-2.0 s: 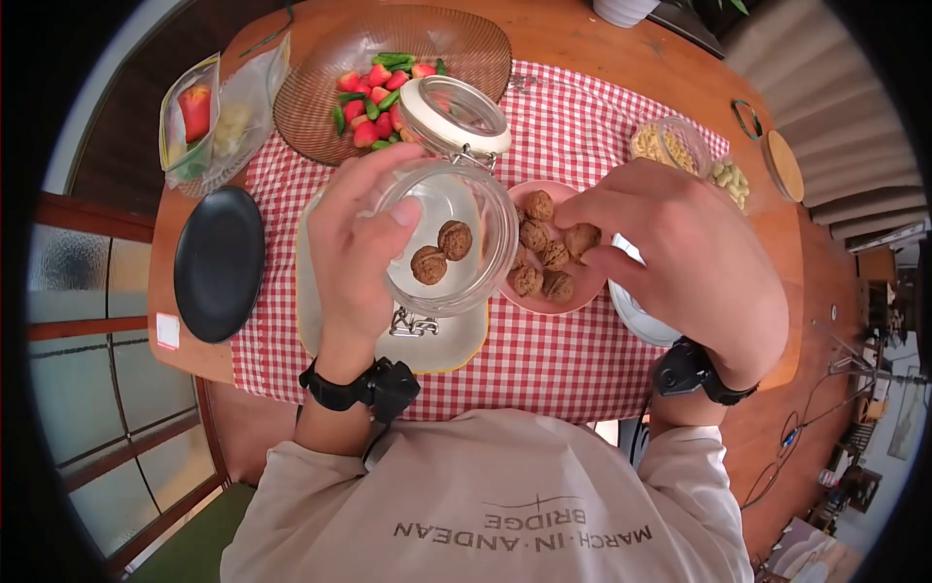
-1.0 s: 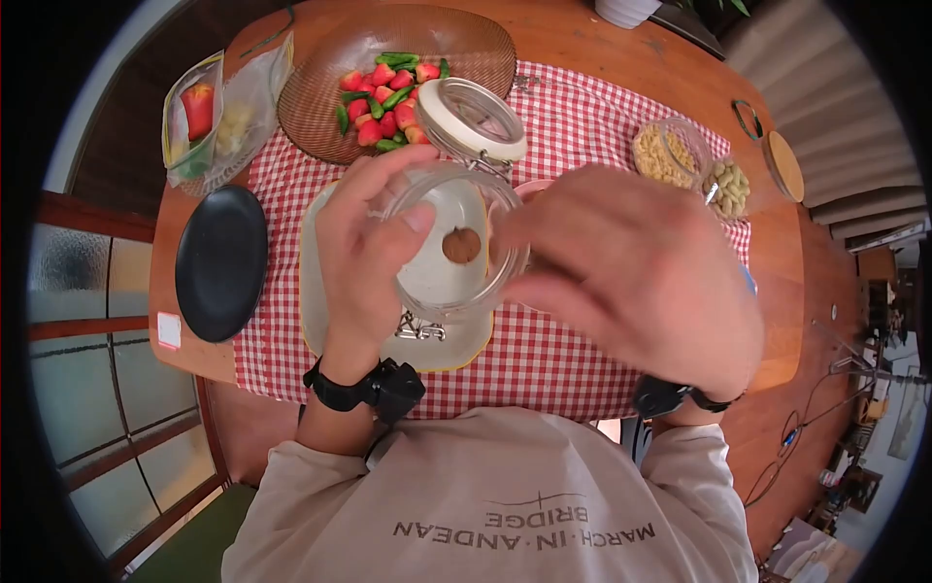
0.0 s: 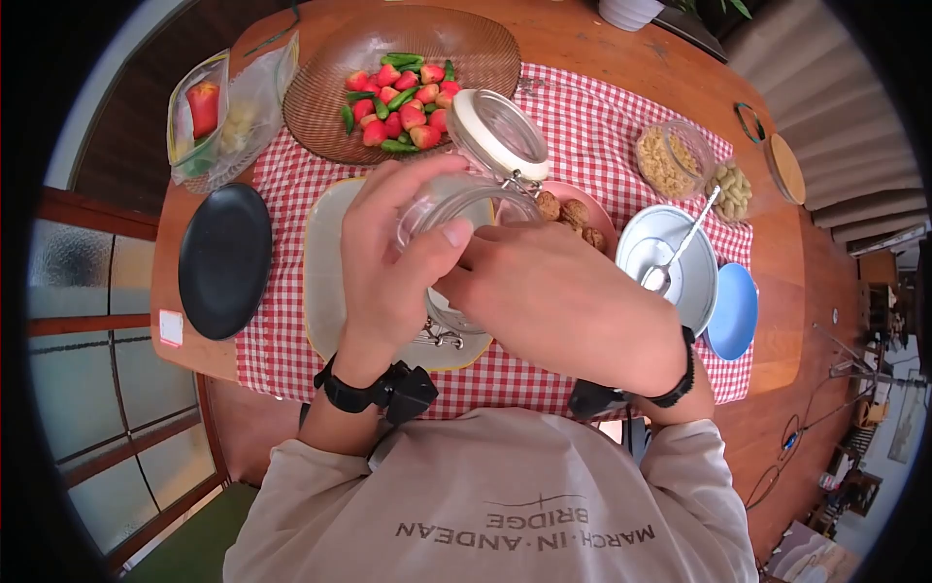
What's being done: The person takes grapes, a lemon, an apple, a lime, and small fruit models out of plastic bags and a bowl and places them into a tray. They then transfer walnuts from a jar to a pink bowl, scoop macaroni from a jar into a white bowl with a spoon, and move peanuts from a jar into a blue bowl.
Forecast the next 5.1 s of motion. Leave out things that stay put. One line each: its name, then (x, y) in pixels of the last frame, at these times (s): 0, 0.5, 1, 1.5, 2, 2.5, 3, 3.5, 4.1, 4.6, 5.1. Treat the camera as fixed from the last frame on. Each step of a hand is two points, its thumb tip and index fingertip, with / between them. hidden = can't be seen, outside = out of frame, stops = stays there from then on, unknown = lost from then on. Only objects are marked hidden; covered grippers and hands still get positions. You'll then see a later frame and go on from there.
clip-top glass jar with hinged lid: (463, 236) (440, 227) (460, 242) (488, 252) (476, 200) (585, 139) (597, 73) (570, 90) stops
small round clear jar: (674, 159) (674, 159) (674, 159) (674, 159) (674, 159) (674, 159) (674, 159) (674, 159) (673, 156) (694, 196) (700, 215)
metal spoon: (671, 262) (671, 262) (671, 262) (671, 262) (671, 262) (671, 262) (671, 262) (671, 262) (671, 262) (671, 262) (732, 263)
dry macaroni: (667, 163) (667, 163) (667, 163) (667, 163) (667, 163) (667, 163) (667, 163) (667, 163) (682, 160) (713, 212) (702, 208)
left hand: (461, 231)/(460, 161) (398, 199)/(413, 144) (412, 203)/(437, 143) (439, 198)/(476, 163) (405, 178)/(454, 122) (526, 75)/(582, 91) (542, 47)/(566, 65) (534, 94)/(546, 115) (652, 151)/(655, 163) (687, 151)/(677, 143) (705, 216)/(695, 171)
right hand: (493, 298)/(475, 286) (576, 245)/(551, 203) (555, 146)/(564, 117) (634, 111)/outside (548, 308)/(503, 203) (593, 175)/(592, 60) (600, 61)/(610, 17) (582, 101)/(586, 46) (687, 131)/(671, 119) (710, 165)/(705, 147) (738, 197)/(735, 189)

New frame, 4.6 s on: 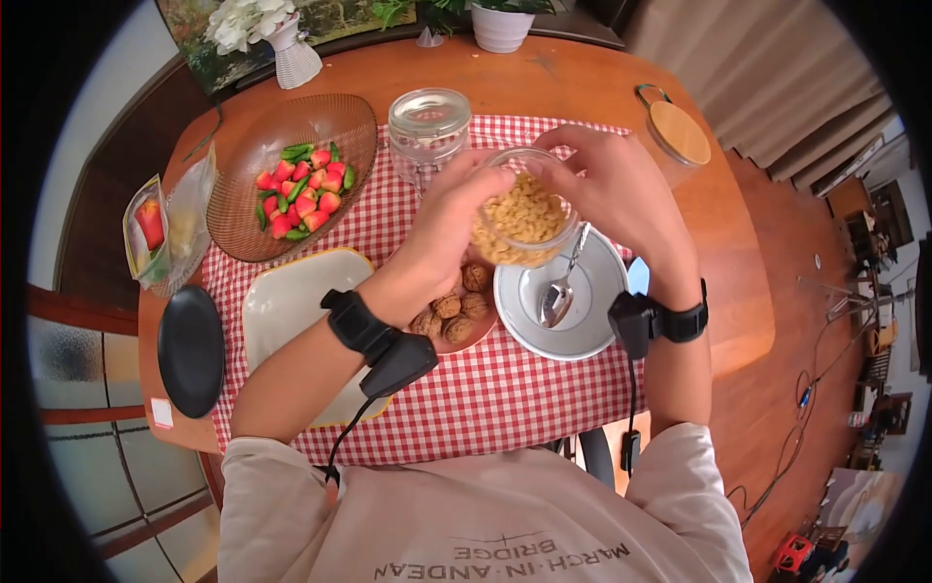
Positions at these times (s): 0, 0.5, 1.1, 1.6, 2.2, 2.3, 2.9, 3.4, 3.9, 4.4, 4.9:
small round clear jar: (521, 208) (541, 222) (553, 238) (574, 259) (590, 245) (592, 246) (546, 172) (518, 150) stops
tall clear glass jar: (664, 152) (664, 152) (664, 152) (664, 152) (664, 152) (664, 152) (664, 152) (664, 152) (648, 168) (663, 91) (405, 218)
round wooden lid: (679, 133) (679, 133) (679, 133) (679, 133) (679, 133) (679, 133) (679, 133) (679, 133) (679, 134) (700, 43) (436, 144)
metal spoon: (565, 278) (568, 279) (559, 300) (589, 208) (579, 246) stops
dry macaroni: (518, 222) (526, 220) (547, 258) (569, 267) (551, 300) stops
bunch of peanuts in shells: (645, 163) (645, 163) (645, 163) (645, 163) (645, 163) (645, 163) (645, 163) (645, 163) (632, 178) (648, 107) (354, 273)
left hand: (510, 165)/(517, 158) (550, 222)/(539, 178) (540, 274)/(579, 201) (553, 297)/(613, 252) (579, 285)/(630, 283) (579, 286)/(630, 284) (531, 151)/(544, 159) (476, 161)/(493, 176) (522, 182)/(535, 191) (511, 164)/(534, 181) (300, 196)/(404, 193)
right hand: (551, 166)/(551, 149) (599, 186)/(599, 179) (567, 191)/(575, 181) (589, 164)/(590, 167) (646, 140)/(595, 149) (655, 141)/(598, 145) (574, 147)/(556, 123) (544, 130)/(532, 115) (618, 132)/(647, 98) (651, 53)/(693, 10) (391, 168)/(399, 84)

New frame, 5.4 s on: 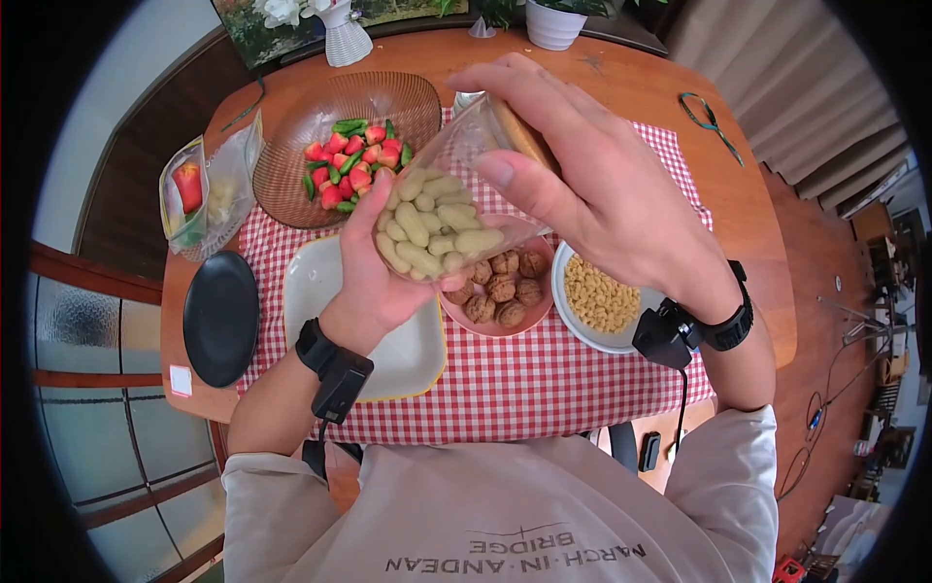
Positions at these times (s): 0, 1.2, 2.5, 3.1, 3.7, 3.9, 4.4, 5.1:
tall clear glass jar: (463, 195) (517, 218) (502, 219) (392, 235) (413, 234) (418, 234) (427, 240) (412, 223)
round wooden lid: (524, 136) (643, 173) hidden (636, 176) stops
blue bowl: (718, 286) (718, 286) (663, 225) (506, 287) (509, 289) (507, 290) (502, 286) (497, 276)
bunch of peanuts in shells: (433, 226) (486, 235) (467, 233) (353, 230) (421, 245) (462, 266) (497, 280) (499, 276)
left hand: (372, 168)/(449, 170) (411, 179)/(500, 177) (388, 177)/(471, 169) (294, 186)/(351, 145) (344, 223)/(353, 120) (355, 237)/(360, 119) (394, 298)/(387, 106) (389, 331)/(386, 93)
right hand: (487, 167)/(480, 85) (660, 153)/(648, 138) (683, 169)/(662, 156) (548, 235)/(513, 228) (535, 237)/(511, 229) (535, 237)/(503, 225) (527, 234)/(496, 214) (521, 222)/(494, 205)

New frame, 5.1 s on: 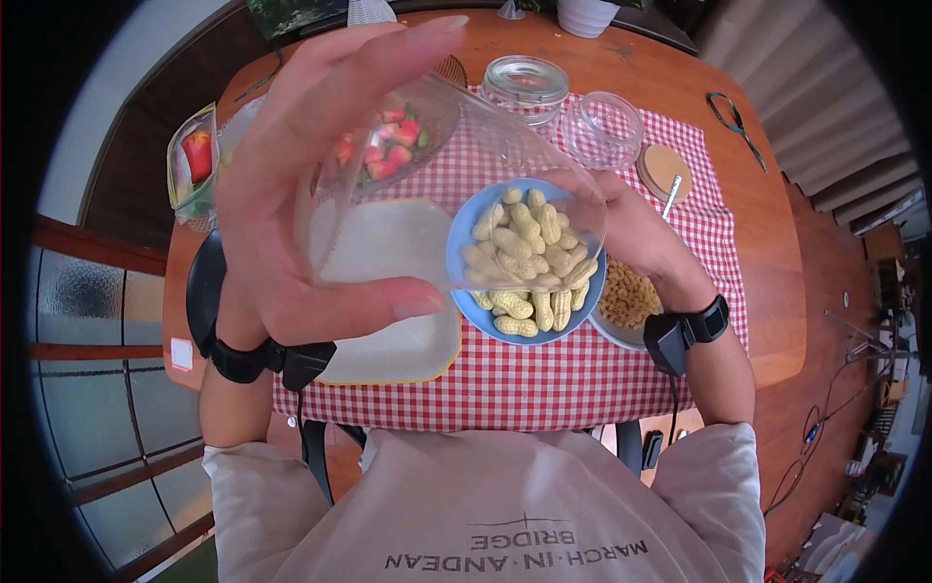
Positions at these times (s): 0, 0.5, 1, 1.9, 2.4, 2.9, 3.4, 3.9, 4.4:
clip-top glass jar with hinged lid: (521, 105) (521, 105) (521, 105) (521, 105) (521, 105) (521, 105) (521, 105) (514, 111) (516, 123)
tall clear glass jar: (449, 197) (441, 128) (534, 225) (542, 202) (687, 116) (738, 142) (739, 129) (729, 128) (729, 128)
blue bowl: (526, 262) (580, 228) (743, 277) (712, 307) stops
bunch of peanuts in shells: (526, 262) (584, 233) (743, 278) (711, 310) stops
left hand: (411, 316)/(432, 48) (306, 119)/(335, 39) (405, 111)/(486, 113) (446, 161)/(530, 179) (524, 107)/(588, 146) (514, 194)/(535, 212) (493, 211)/(509, 191) (496, 204)/(495, 196) (489, 216)/(493, 208)
right hand: (550, 207)/(522, 187) (616, 183)/(587, 157) (750, 251)/(732, 233) (674, 128)/(662, 87) (730, 82)/(702, 62) (766, 132)/(758, 118) (765, 95)/(771, 99) (510, 112)/(484, 59) (519, 34)/(530, 28)

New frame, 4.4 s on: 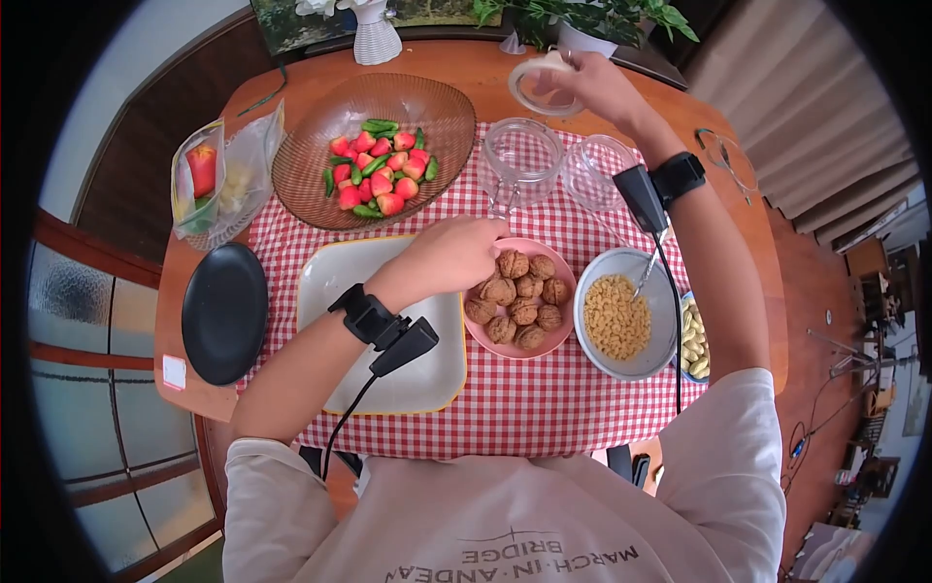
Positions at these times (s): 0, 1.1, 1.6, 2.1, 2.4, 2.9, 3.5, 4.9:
clip-top glass jar with hinged lid: (520, 163) (533, 178) (531, 210) stops
pink bowl: (518, 299) (524, 282) (493, 315) (479, 299) (469, 282) (468, 309) stops
walnut: (542, 267) (552, 243) (516, 271) (503, 246) (494, 228) (484, 257) hidden (511, 207)
walnut: (555, 291) (575, 273) (541, 298) hidden hidden hidden hidden (504, 289)
walnut: (549, 316) (568, 307) (540, 333) (530, 313) (522, 300) hidden hidden (510, 326)
walnut: (530, 337) (544, 333) (519, 361) (513, 343) (502, 334) (506, 344) (504, 344) (495, 352)
left hand: (493, 253)/(496, 246) (482, 220)/(494, 213) (450, 256)/(456, 251) (440, 236)/(456, 242) (434, 203)/(457, 210) (436, 268)/(481, 255) stops
right hand: (530, 77)/(538, 70) (538, 128)/(524, 120) (533, 144)/(517, 128) (500, 240)/(497, 213) (502, 238)/(502, 208) (518, 296)/(492, 271) (501, 293)/(491, 268) (523, 308)/(514, 271)

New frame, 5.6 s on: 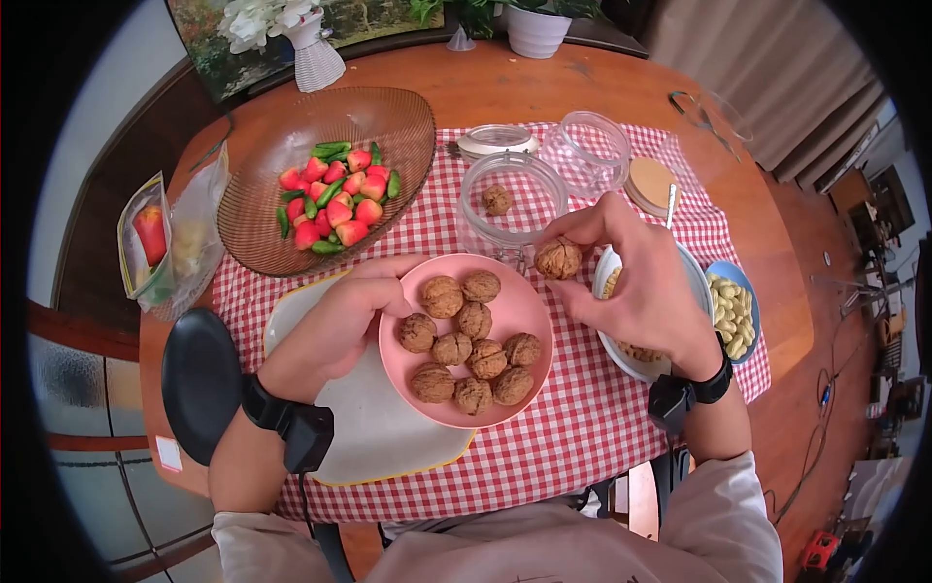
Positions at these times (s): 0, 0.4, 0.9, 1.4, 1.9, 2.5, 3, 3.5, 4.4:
walnut: (558, 258) (527, 210) (480, 217) (480, 217) (480, 217) (480, 217) (480, 217) (480, 217) hidden
walnut: (521, 350) (521, 349) (517, 349) (575, 225) (525, 223) (525, 223) (525, 223) (525, 223) hidden
walnut: (511, 385) (511, 385) (507, 391) (520, 379) (519, 380) (524, 323) (542, 221) (558, 185) (516, 206)
right hand: (560, 283)/(572, 234) (576, 224)/(577, 172) (534, 370)/(516, 336) (578, 253)/(589, 243) (539, 317)/(542, 283) (543, 358)/(515, 316) (560, 244)/(538, 210) (573, 192)/(552, 174) (536, 304)/(497, 258)

